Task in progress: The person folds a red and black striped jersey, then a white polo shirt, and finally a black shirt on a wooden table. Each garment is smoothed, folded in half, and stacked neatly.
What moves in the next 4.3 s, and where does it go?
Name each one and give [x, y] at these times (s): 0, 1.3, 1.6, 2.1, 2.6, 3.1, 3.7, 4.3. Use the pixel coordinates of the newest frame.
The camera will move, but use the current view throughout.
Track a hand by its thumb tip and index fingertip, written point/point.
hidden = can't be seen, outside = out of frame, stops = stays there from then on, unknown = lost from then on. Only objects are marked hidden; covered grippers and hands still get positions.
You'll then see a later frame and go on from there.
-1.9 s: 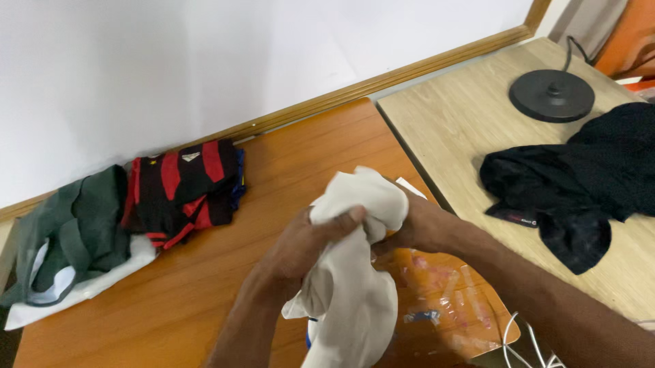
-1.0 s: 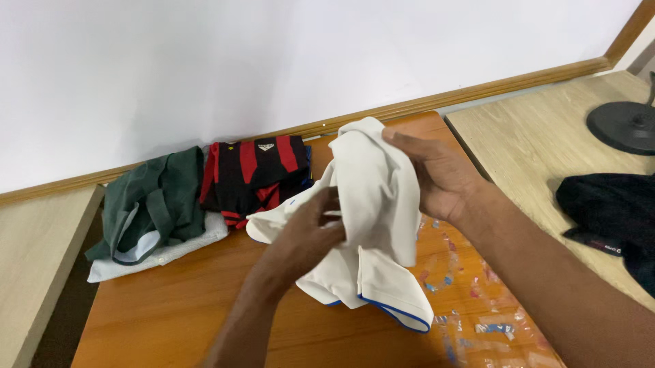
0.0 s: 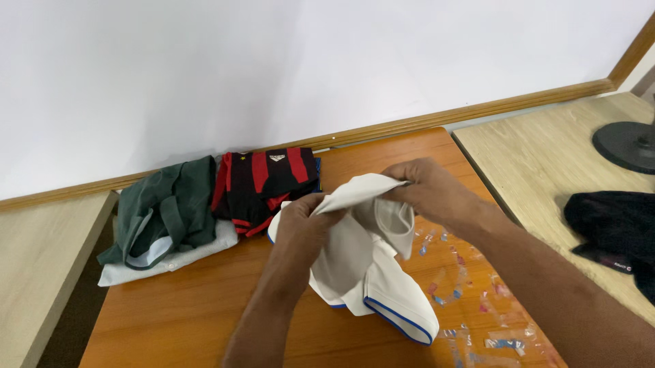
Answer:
white polo shirt with blue trim: [363, 245] [375, 267] [382, 255] [379, 259] [384, 239] [392, 200] [324, 206] [360, 264]
left hand: [348, 204]/[348, 201] [356, 217]/[348, 212] [373, 247]/[353, 218] [351, 203]/[347, 204] [340, 226]/[332, 218] [248, 229]/[247, 226] [168, 165]/[155, 151] [297, 323]/[281, 293]
right hand: [378, 194]/[372, 196] [373, 235]/[360, 190] [377, 195]/[368, 189] [386, 234]/[367, 160] [391, 171]/[375, 166] [486, 99]/[468, 87] [518, 111]/[515, 99] [493, 198]/[483, 198]

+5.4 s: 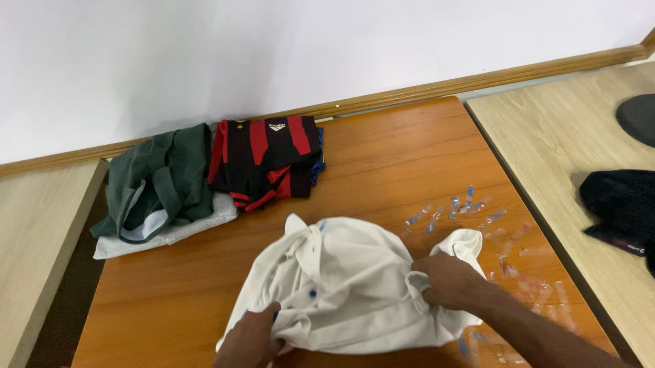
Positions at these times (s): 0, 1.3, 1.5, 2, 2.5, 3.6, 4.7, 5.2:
white polo shirt with blue trim: [353, 286] [382, 220] [401, 260] [404, 250] [406, 259] [392, 265] [389, 260] [394, 259]
left hand: [275, 339]/[279, 307] [287, 286]/[302, 259] [311, 350]/[321, 319] [325, 301]/[322, 273] [332, 293]/[326, 274] [340, 260]/[341, 269] [340, 255]/[335, 261] [339, 256]/[338, 264]
right hand: [429, 299]/[419, 279] [490, 239]/[478, 219] [502, 299]/[488, 278] [385, 276]/[385, 263] [373, 289]/[372, 272] [356, 256]/[358, 256] [349, 253]/[349, 257] [346, 262]/[352, 253]

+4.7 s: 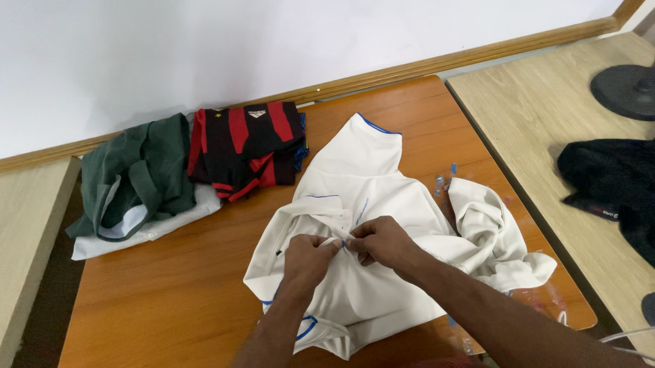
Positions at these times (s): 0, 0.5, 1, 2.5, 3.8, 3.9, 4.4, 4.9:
left hand: [339, 244]/[334, 251] [339, 245]/[337, 253] [337, 244]/[339, 251] [339, 224]/[344, 241] [334, 232]/[335, 245] [335, 247]/[335, 246] [330, 268]/[318, 258] [318, 260]/[312, 265]
right hand: [349, 242]/[348, 246] [347, 251]/[351, 241] [344, 247]/[343, 240] [343, 244]/[348, 233] [339, 239]/[347, 237] [344, 240]/[351, 237] [331, 241]/[347, 245] [340, 213]/[337, 218]

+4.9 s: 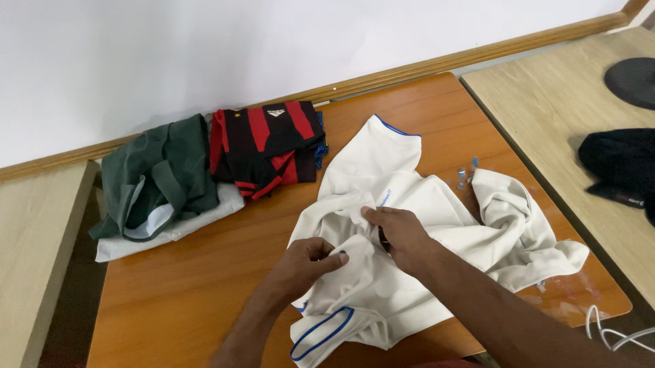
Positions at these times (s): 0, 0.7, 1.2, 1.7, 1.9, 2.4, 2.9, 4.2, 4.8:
white polo shirt with blue trim: [409, 245] [403, 253] [412, 250] [424, 242] [425, 241] [424, 244] [423, 243] [424, 241] [407, 249]
left hand: [346, 259]/[338, 265] [330, 246]/[332, 254] [338, 244]/[339, 252] [344, 245]/[344, 251] [345, 247]/[346, 252] [350, 251]/[355, 252] [346, 258]/[336, 256] [325, 241]/[330, 244] [317, 227]/[322, 233]
right hand: [365, 212]/[361, 217] [340, 221]/[350, 228] [340, 238]/[355, 240] [351, 244]/[358, 239] [353, 249]/[364, 242] [359, 258]/[364, 245] [363, 244]/[362, 232] [339, 222]/[344, 227] [330, 212]/[333, 217]

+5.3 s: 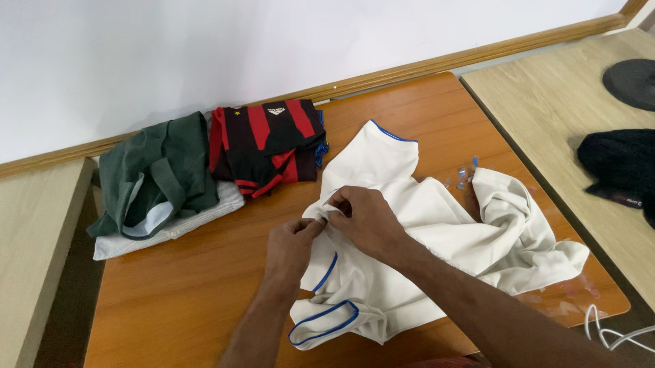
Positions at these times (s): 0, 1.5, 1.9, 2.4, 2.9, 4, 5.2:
white polo shirt with blue trim: [414, 240] [420, 241] [420, 241] [420, 242] [419, 241] [399, 246] [441, 213]
left hand: [322, 221]/[326, 228] [325, 229]/[331, 233] [326, 231]/[334, 235] [327, 231]/[334, 233] [331, 223]/[339, 233] [284, 228]/[265, 223] [412, 208]/[389, 188]
right hand: [331, 214]/[333, 209] [330, 237]/[337, 222] [328, 237]/[338, 224] [329, 238]/[333, 221] [337, 235]/[341, 218] [413, 269]/[420, 213] [399, 259]/[392, 219]

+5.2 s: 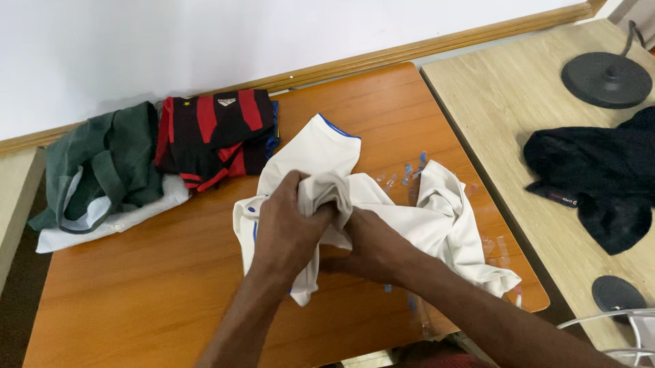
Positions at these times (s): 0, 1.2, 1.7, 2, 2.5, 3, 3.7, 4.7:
white polo shirt with blue trim: [368, 215] [296, 170] [351, 194] [361, 195] [391, 319] [400, 293] [371, 255] [368, 234]
left hand: [335, 210]/[316, 188] [127, 197]/[112, 177] [197, 226]/[183, 203] [204, 231]/[191, 213] outside/[272, 352] [71, 238]/[94, 229] [175, 166]/[183, 173] [199, 135]/[192, 137]
right hand: [323, 260]/[323, 219] [488, 96]/[486, 91] [475, 135]/[487, 103] [494, 128]/[499, 116] [574, 216]/[567, 209] [620, 130]/[607, 144] [487, 124]/[491, 123] [475, 126]/[485, 126]

